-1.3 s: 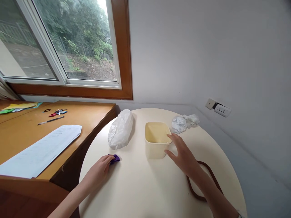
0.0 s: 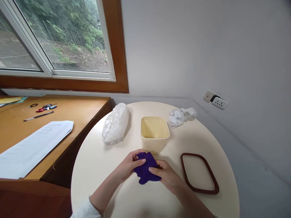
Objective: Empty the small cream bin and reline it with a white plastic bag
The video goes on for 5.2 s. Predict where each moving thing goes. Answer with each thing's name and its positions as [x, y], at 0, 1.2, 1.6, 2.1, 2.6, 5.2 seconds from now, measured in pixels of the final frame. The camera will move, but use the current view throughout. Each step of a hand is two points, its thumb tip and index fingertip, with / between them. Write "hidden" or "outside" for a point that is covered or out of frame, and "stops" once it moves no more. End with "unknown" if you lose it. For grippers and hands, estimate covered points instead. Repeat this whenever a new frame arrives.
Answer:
small cream bin: [155, 133] [156, 141] [164, 147] [161, 148] [161, 151] [161, 138]
purple cloth: [147, 168] [155, 152] [155, 157] [163, 142] [162, 133] hidden
left hand: [147, 159]/[148, 158] [148, 130]/[151, 122] [153, 132]/[159, 128] [152, 127]/[156, 124] [152, 129]/[152, 118] [156, 156]/[150, 131]
right hand: [150, 169]/[145, 165] [159, 153]/[159, 154] [157, 159]/[155, 159] [167, 133]/[161, 132] [167, 130]/[163, 126] unknown

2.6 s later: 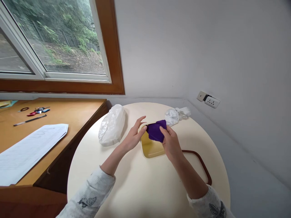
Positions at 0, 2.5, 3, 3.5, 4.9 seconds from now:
small cream bin: [152, 144] [156, 135] [157, 136] [155, 136] [160, 137]
purple cloth: [156, 131] hidden [147, 129] [146, 141] [152, 142]
left hand: [146, 127]/[147, 117] [152, 153]/[145, 129] [152, 155]/[145, 129] [153, 156]/[143, 129] [157, 159]/[148, 126]

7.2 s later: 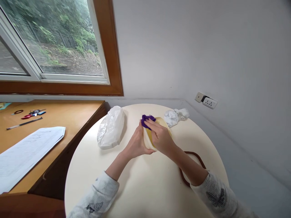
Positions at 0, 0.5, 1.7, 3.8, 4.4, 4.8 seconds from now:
small cream bin: [155, 135] [154, 134] [154, 135] [159, 142] [156, 138] [159, 141]
purple cloth: [147, 121] [156, 147] hidden hidden [153, 147] [152, 133]
left hand: [156, 151]/[142, 119] [151, 151]/[139, 120] [151, 153]/[139, 122] [153, 160]/[146, 132] [150, 157]/[140, 127] [154, 159]/[145, 129]
right hand: [154, 130]/[143, 122] [166, 151]/[158, 154] unknown

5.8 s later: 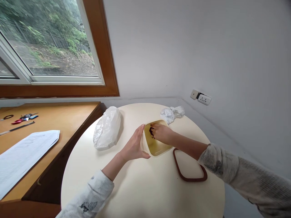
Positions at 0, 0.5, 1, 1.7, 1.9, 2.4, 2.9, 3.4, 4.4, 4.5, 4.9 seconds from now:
small cream bin: [156, 138] [152, 134] [146, 131] [143, 126] stops
purple cloth: [152, 131] [161, 141] [173, 135] [187, 149] [183, 150] [160, 151] [159, 151] [150, 156] [146, 159] [146, 158] [150, 156]
brown square bin rim: [190, 165] [190, 165] [190, 165] [190, 165] [189, 164] [166, 169] [155, 161] [153, 165] [152, 161] stops
left hand: [148, 154]/[144, 125] [148, 150]/[140, 121] [145, 144]/[128, 119] [135, 136]/[130, 124] [127, 137]/[125, 133] [152, 156]/[154, 159] [146, 153]/[145, 158] [146, 153]/[146, 157] [144, 152]/[146, 153] [146, 155]/[146, 154] [144, 153]/[143, 156]
right hand: [156, 137]/[155, 137] [169, 139]/[169, 145] [174, 131]/[170, 132] [185, 143]/[183, 143] [182, 150]/[180, 146] [161, 152]/[157, 149] [159, 141]/[155, 141] [149, 153]/[150, 154] [150, 157]/[148, 158] [151, 152]/[151, 155] [156, 144]/[151, 146]

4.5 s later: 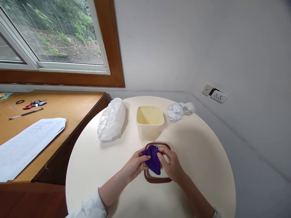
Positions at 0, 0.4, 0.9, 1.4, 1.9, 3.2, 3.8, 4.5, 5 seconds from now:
purple cloth: [152, 159] [157, 156] [153, 148] [149, 155] [158, 151] [149, 156] [155, 152] [154, 151] [152, 153]
brown square bin rim: [158, 162] [158, 162] [160, 173] [157, 181] [153, 167] [147, 178] [145, 165] [144, 163] [142, 170]
left hand: [152, 155]/[152, 153] [150, 152]/[149, 155] [152, 153]/[150, 158] [151, 154]/[147, 161] [144, 146]/[140, 158] [146, 149]/[149, 147] [140, 145]/[143, 146] [138, 144]/[138, 148] [140, 144]/[140, 151]
right hand: [159, 154]/[158, 157] [165, 144]/[158, 146] [156, 157]/[157, 156] [158, 154]/[148, 148] [163, 151]/[156, 145] [154, 157]/[147, 148] [159, 152]/[153, 144] [158, 151]/[152, 145] [155, 151]/[150, 144]

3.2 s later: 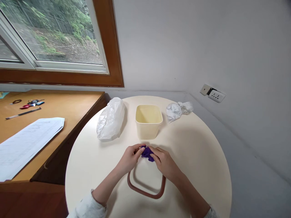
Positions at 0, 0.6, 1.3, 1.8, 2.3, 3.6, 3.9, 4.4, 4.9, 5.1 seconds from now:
purple cloth: [148, 153] [154, 150] [153, 149] [151, 150] [149, 155] [167, 141] [168, 146] [169, 147] [164, 146] [163, 146]
brown square bin rim: [146, 174] [144, 161] [143, 160] [141, 166] [136, 155] [146, 151] [142, 148] [137, 139] [134, 137] [134, 135]
left hand: [145, 147]/[148, 145] [139, 142]/[142, 144] [138, 142]/[137, 146] [140, 142]/[140, 149] [126, 138]/[127, 144] [129, 142]/[130, 144] [125, 140]/[127, 140] [121, 139]/[122, 130] [120, 138]/[121, 134] [119, 137]/[120, 133]
right hand: [153, 154]/[146, 146] [157, 149]/[152, 142] [157, 148]/[151, 143] [154, 149]/[149, 142] [149, 156]/[146, 159] [171, 140]/[166, 142] [174, 140]/[169, 147] [166, 143]/[167, 146] [168, 141]/[162, 143] [167, 141]/[161, 143]

